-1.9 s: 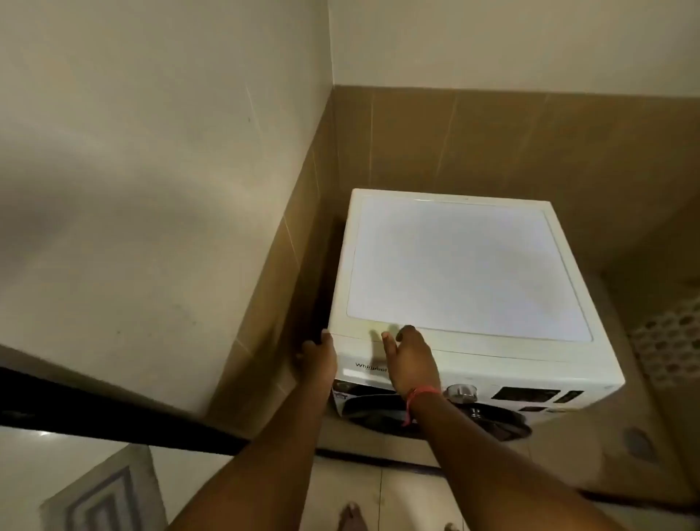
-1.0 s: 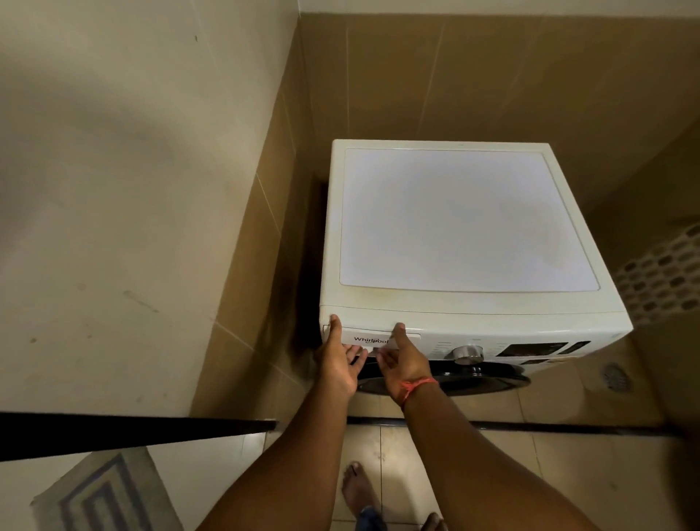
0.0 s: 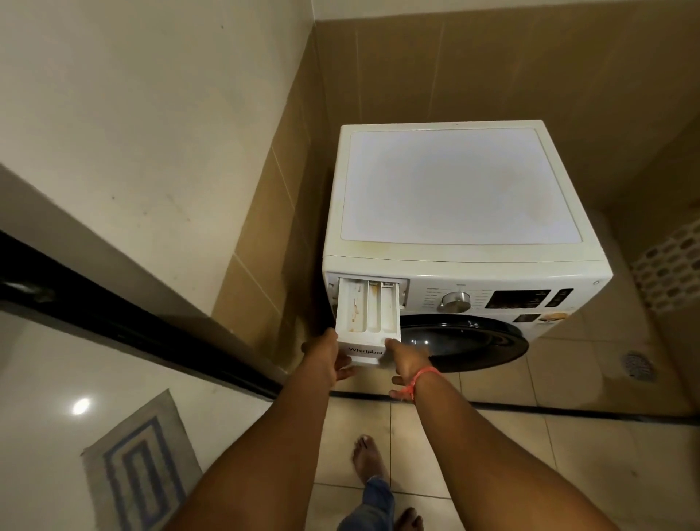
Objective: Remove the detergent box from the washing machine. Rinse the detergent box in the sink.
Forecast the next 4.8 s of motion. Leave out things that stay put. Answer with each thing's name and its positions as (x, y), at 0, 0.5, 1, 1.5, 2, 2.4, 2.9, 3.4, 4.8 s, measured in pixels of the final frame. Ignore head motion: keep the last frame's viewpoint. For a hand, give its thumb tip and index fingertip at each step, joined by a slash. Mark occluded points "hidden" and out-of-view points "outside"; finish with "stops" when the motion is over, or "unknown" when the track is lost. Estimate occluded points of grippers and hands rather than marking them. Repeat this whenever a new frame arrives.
white detergent drawer: (367, 314) (364, 313) (362, 312) (363, 313) (362, 318) (364, 336) (378, 353) (519, 333) outside
left hand: (336, 333)/(337, 340) (340, 313)/(328, 302) (345, 317)/(342, 312) (346, 321)/(344, 306) (341, 337)/(343, 314) (341, 363)/(341, 339) (353, 380)/(349, 352) (482, 333)/(485, 311) outside
right hand: (382, 341)/(399, 353) (370, 326)/(386, 302) (364, 303)/(378, 285) (365, 313)/(374, 287) (361, 328)/(371, 302) (359, 360)/(372, 325) (420, 367)/(428, 342) (558, 363)/(555, 352) outside

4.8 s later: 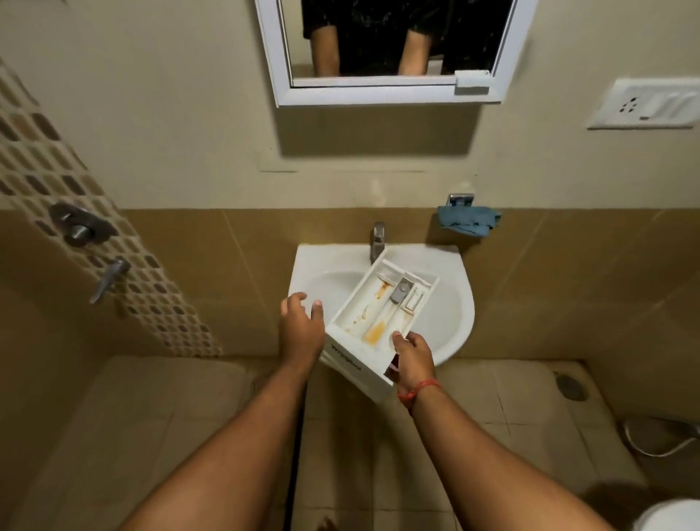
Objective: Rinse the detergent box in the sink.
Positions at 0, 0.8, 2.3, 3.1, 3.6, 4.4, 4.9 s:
white detergent drawer: (378, 320) (387, 293) (386, 299) (382, 299) (379, 298) stops
left hand: (317, 303)/(309, 299) (353, 299)/(343, 292) (355, 281)/(343, 282) (357, 294)/(340, 287) (358, 294)/(343, 281) stops
right hand: (394, 334)/(395, 334) (396, 313)/(394, 319) (385, 228)/(384, 226) (371, 307)/(374, 303) (382, 315)/(389, 303) (378, 293)/(377, 274) (364, 278)/(359, 276)

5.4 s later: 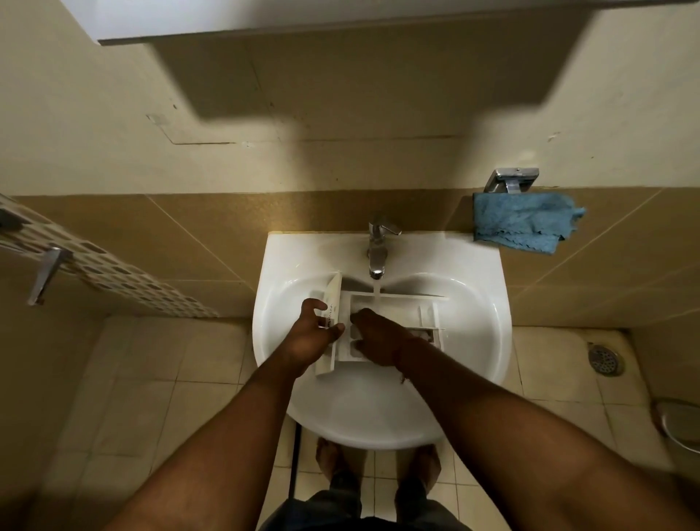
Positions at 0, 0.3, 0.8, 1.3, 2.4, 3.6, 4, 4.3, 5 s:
white detergent drawer: (383, 322) (378, 328) (377, 327) (369, 332) (369, 331) (371, 326) stops
right hand: (357, 345)/(353, 316) (396, 339)/(397, 324) (359, 332)/(361, 313) (368, 286)/(362, 281) (372, 280)/(369, 276) (359, 320)/(370, 299) (392, 312)/(395, 297) (398, 315)/(400, 296) (364, 329)/(364, 313)

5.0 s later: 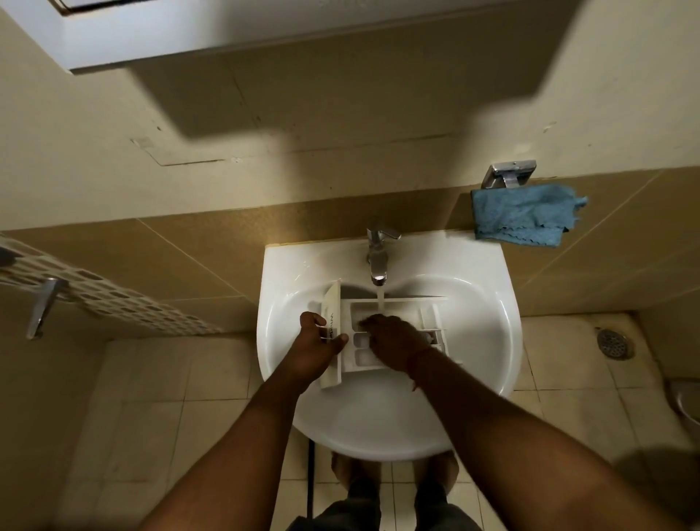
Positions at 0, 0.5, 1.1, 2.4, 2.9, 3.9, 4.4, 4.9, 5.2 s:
white detergent drawer: (380, 333) (377, 334) (390, 331) (382, 340) (353, 327) (314, 351) (379, 346) (382, 332) (379, 333)
left hand: (345, 335)/(324, 323) (345, 336)/(324, 324) (342, 338)/(324, 324) (341, 327)/(319, 317) (321, 337)/(297, 313) (313, 389)/(294, 406) (313, 354)/(303, 357) (337, 351)/(320, 329) (336, 352)/(327, 336)
right hand: (371, 338)/(369, 321) (377, 335)/(382, 313) (343, 335)/(335, 310) (421, 351)/(423, 337) (384, 367)/(389, 365) (345, 367)/(337, 332) (416, 318)/(393, 297) (403, 292)/(387, 286) (404, 296)/(388, 285)

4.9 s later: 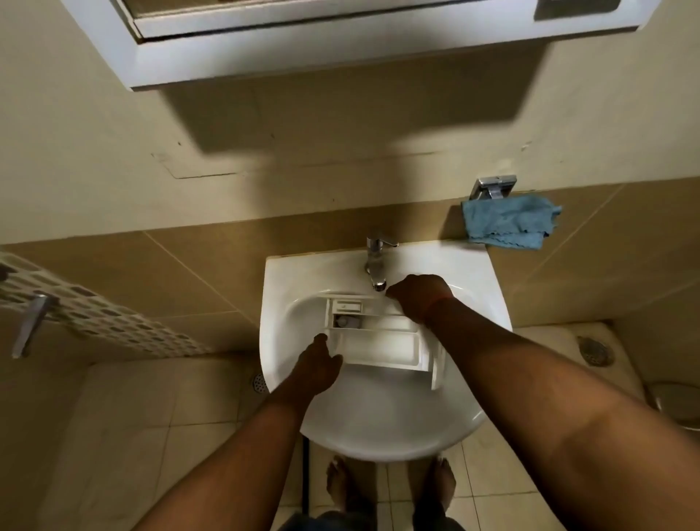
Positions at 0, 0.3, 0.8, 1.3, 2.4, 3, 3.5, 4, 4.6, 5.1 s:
right hand: (401, 296)/(386, 291) (402, 300)/(387, 290) (345, 302)/(339, 302) (376, 328)/(394, 308) (407, 323)/(408, 301) (388, 325)/(392, 323) (385, 300)/(376, 295) (369, 331)/(350, 302) (363, 307)/(356, 292) (387, 312)/(377, 306)

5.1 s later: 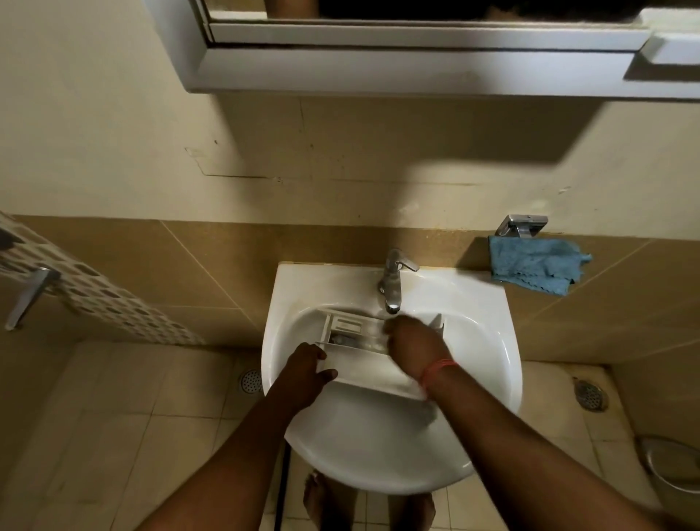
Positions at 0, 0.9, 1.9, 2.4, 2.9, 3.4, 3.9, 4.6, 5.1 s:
white detergent drawer: (377, 356) (384, 355) (398, 361) (387, 350) (388, 344) (384, 340) (385, 340) (395, 361) (408, 393)
left hand: (335, 369)/(322, 353) (342, 321)/(325, 292) (370, 336)/(362, 320) (367, 336)/(359, 333) (367, 354)/(356, 329) (384, 347)/(365, 332) (378, 353)/(362, 329) (368, 354)/(362, 340) (379, 359)/(379, 371)
right hand: (398, 337)/(388, 329) (434, 370)/(438, 377) (441, 407)/(446, 419) (431, 358)/(423, 346) (381, 380)/(390, 345) (377, 340)/(388, 310) (377, 352)/(394, 307) (427, 375)/(425, 374) (446, 394)/(456, 405)

